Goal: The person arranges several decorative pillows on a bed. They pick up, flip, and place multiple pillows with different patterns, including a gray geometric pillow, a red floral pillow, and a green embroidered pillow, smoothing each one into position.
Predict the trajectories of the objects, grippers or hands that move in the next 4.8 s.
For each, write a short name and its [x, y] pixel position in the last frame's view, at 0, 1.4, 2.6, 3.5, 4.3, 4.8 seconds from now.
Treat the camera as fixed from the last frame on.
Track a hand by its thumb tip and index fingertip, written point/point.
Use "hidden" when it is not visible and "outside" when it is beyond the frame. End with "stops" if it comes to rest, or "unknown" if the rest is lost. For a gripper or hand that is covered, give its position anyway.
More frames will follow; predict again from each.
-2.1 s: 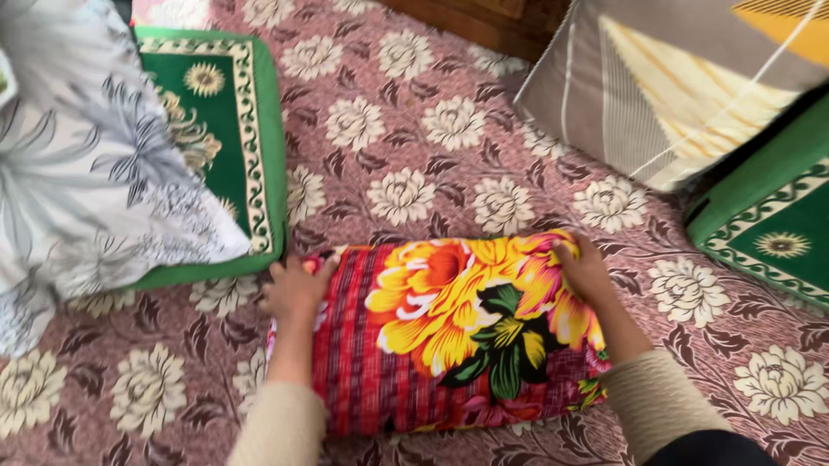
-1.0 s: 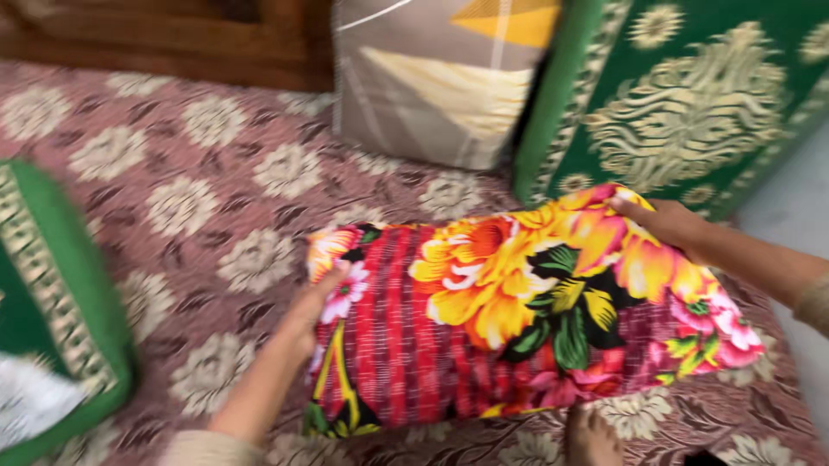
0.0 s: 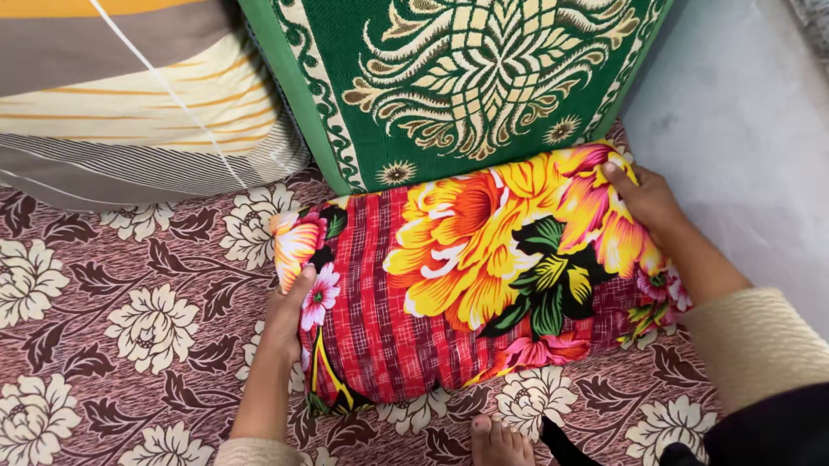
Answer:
red floral pillow: [473, 278] [339, 268] stops
small gray and green geometric pillow: hidden hidden hidden [53, 422] [77, 401] [34, 431]
left hand: [313, 270]/[316, 269] outside unknown
right hand: [609, 163]/[605, 169] outside outside outside outside [8, 406]/outside

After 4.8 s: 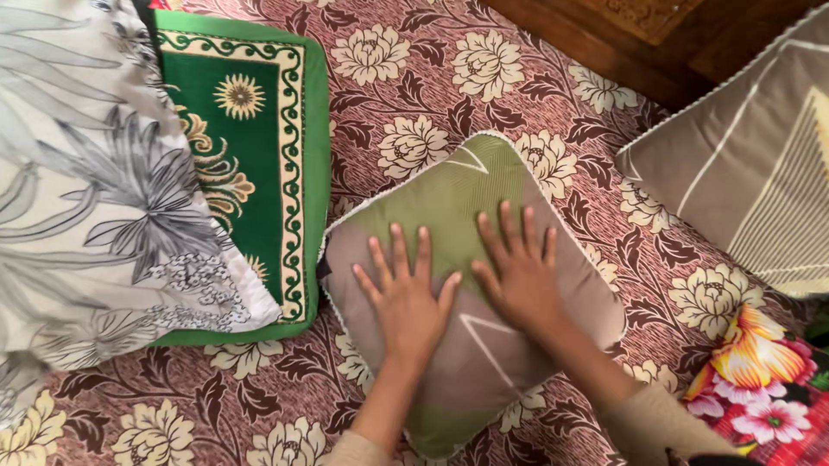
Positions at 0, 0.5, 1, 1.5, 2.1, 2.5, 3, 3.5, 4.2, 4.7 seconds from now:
small gray and green geometric pillow: [470, 291] [466, 273] [473, 295] [571, 155] [499, 272] [492, 277] [487, 290] stops
left hand: [460, 277]/[423, 230] [455, 267]/[418, 221] [411, 287]/[383, 253] [399, 301]/[373, 273] [378, 291]/[347, 258] [486, 243]/[472, 206] [478, 276]/[463, 242] [472, 276]/[459, 254] [480, 285]/[471, 268] [484, 291]/[477, 258]
right hand: [476, 263]/[485, 212] [459, 263]/[468, 212] [509, 248]/[518, 206] [665, 189]/[668, 165] [488, 380]/[472, 357] [500, 249]/[500, 203] [492, 283]/[491, 236] [488, 276]/[491, 252] [494, 278]/[500, 272] [494, 294]/[491, 256]

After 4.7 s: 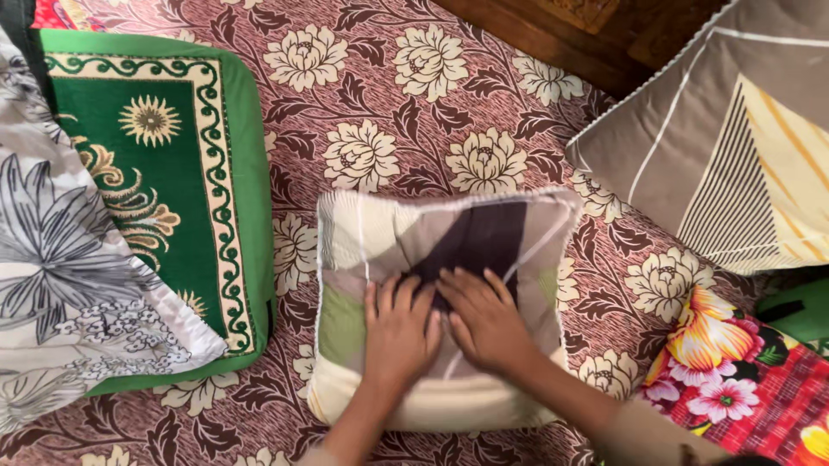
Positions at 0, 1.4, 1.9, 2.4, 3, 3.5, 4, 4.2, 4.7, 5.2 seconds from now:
small gray and green geometric pillow: [443, 311] [423, 312] [423, 304] [419, 308] [417, 311] [407, 309] [404, 297] [419, 314] [416, 308] [418, 304]
left hand: [440, 310]/[430, 278] [338, 325]/[314, 291] [405, 319]/[358, 282] [406, 322]/[361, 282] [433, 292]/[408, 246] [419, 282]/[396, 238] [419, 285]/[402, 241] [431, 351]/[413, 303] [425, 307]/[402, 259] [406, 263]/[375, 222]
right hand: [450, 313]/[443, 275] [541, 263]/[540, 244] [422, 317]/[415, 270] [413, 317]/[406, 268] [446, 266]/[439, 225] [422, 271]/[416, 225] [427, 276]/[419, 233] [434, 341]/[426, 292] [445, 278]/[447, 228] [438, 243]/[440, 196]

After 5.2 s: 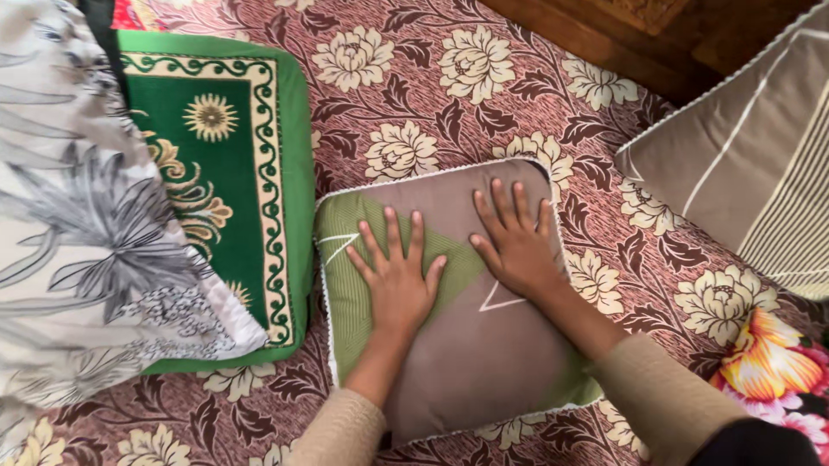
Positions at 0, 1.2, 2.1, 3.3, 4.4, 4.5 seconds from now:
small gray and green geometric pillow: [451, 300] [466, 313] [519, 322] [472, 307] [481, 261] [483, 256]
left hand: [442, 258]/[414, 216] [369, 401]/[381, 426] [370, 351]/[357, 354] [365, 263]/[332, 243] [393, 318]/[360, 306] [389, 325]/[366, 309]
right hand: [474, 241]/[479, 194] [518, 147]/[530, 161] [618, 218]/[616, 209] [478, 304]/[510, 244] [477, 292]/[484, 231] [472, 275]/[478, 217]

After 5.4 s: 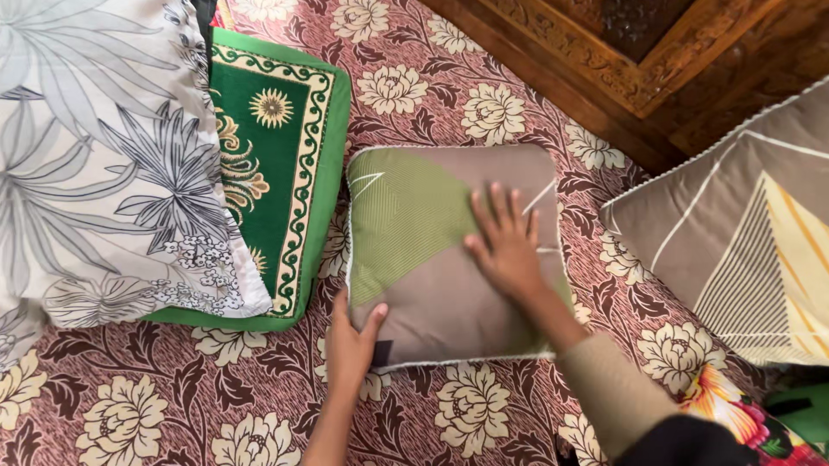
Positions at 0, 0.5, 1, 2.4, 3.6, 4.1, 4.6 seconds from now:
small gray and green geometric pillow: [457, 256] [462, 248] [462, 242] [482, 258] [454, 257] [439, 263] [462, 260]
left hand: [386, 309]/[353, 286] [446, 274]/[426, 229] [445, 267]/[426, 226] [389, 315]/[353, 298] [349, 344]/[357, 362] [313, 334]/[322, 348] [423, 305]/[379, 284]
right hand: [465, 235]/[479, 189] [452, 247]/[463, 200] [451, 244]/[460, 200] [448, 269]/[463, 217] [586, 336]/[578, 354] [536, 335]/[534, 363] [546, 295]/[533, 299]

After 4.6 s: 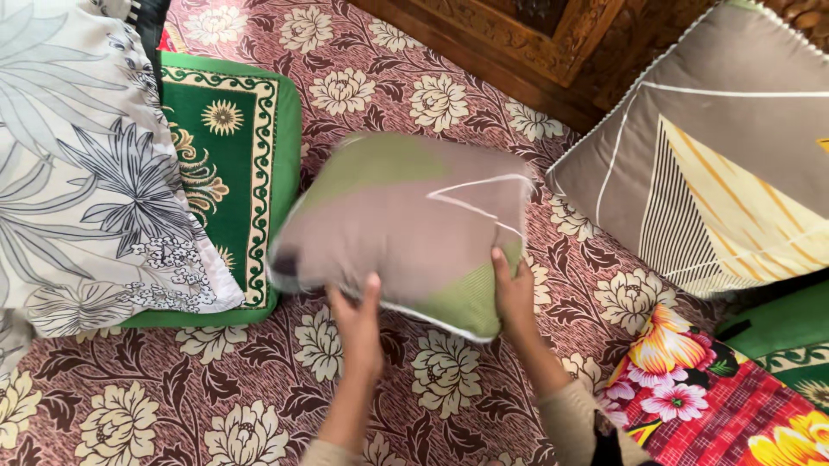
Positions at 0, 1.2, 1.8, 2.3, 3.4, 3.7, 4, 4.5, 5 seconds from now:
small gray and green geometric pillow: [412, 233] [445, 252] [442, 244] [446, 237] [454, 247] [426, 278] [415, 279] [419, 282] [415, 267]
left hand: [376, 275]/[338, 267] [319, 310]/[312, 310] [413, 261]/[407, 244] [434, 261]/[417, 247] [371, 222]/[323, 214] [350, 265]/[311, 234] [416, 276]/[400, 234] [417, 285]/[404, 246] [409, 274]/[397, 236]
right hand: [495, 253]/[489, 262] [426, 252]/[427, 226] [454, 215]/[456, 211] [483, 224]/[485, 223] [524, 242]/[552, 223] [487, 250]/[509, 212] [420, 274]/[417, 237] [423, 285]/[421, 249] [416, 272]/[413, 236]

